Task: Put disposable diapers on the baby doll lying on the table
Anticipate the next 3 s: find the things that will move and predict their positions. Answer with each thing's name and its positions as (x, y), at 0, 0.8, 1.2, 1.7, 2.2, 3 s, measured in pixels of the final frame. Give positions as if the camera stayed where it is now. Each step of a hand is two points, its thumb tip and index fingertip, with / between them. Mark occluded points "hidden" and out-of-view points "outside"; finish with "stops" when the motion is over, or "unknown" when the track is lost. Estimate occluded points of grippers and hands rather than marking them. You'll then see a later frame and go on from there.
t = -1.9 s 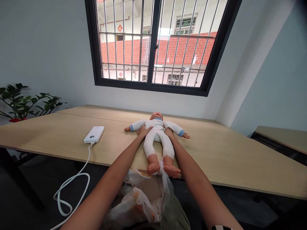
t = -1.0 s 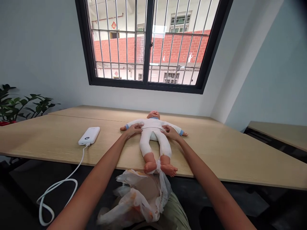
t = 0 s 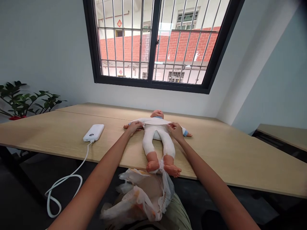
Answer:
left hand: (144, 124)/(142, 125) (142, 124)/(142, 126) (145, 126)/(143, 127) (147, 130)/(146, 126) (149, 130)/(146, 129) (144, 127)/(141, 126)

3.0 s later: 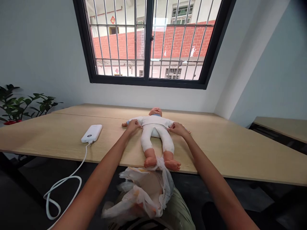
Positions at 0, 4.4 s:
white disposable diaper with orange print: (142, 193) (154, 147)
left hand: (142, 126)/(139, 125) (147, 147)/(155, 153)
right hand: (168, 129)/(171, 130) (173, 133)/(177, 128)

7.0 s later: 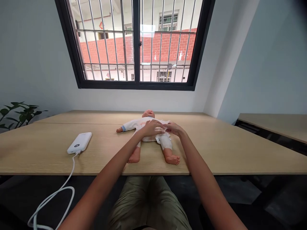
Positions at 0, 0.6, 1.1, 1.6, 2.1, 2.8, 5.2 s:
left hand: (164, 132)/(164, 130) (167, 135)/(166, 137) (160, 132)/(160, 132) (158, 123)/(159, 123) (160, 136)/(161, 132) (151, 129)/(151, 128) unknown
right hand: (161, 125)/(163, 126) (163, 133)/(164, 134) (167, 133)/(167, 128) (164, 125)/(163, 122) (153, 124)/(154, 122) (160, 117)/(158, 116) unknown

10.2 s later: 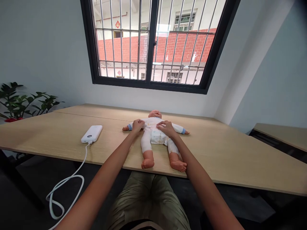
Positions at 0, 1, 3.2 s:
baby doll in white clothes: (155, 129) (155, 129) (158, 122)
left hand: (145, 122)/(144, 123) (152, 123)/(147, 126) (156, 118)/(153, 112)
right hand: (158, 126)/(157, 126) (159, 124)/(159, 123) (163, 117)/(169, 107)

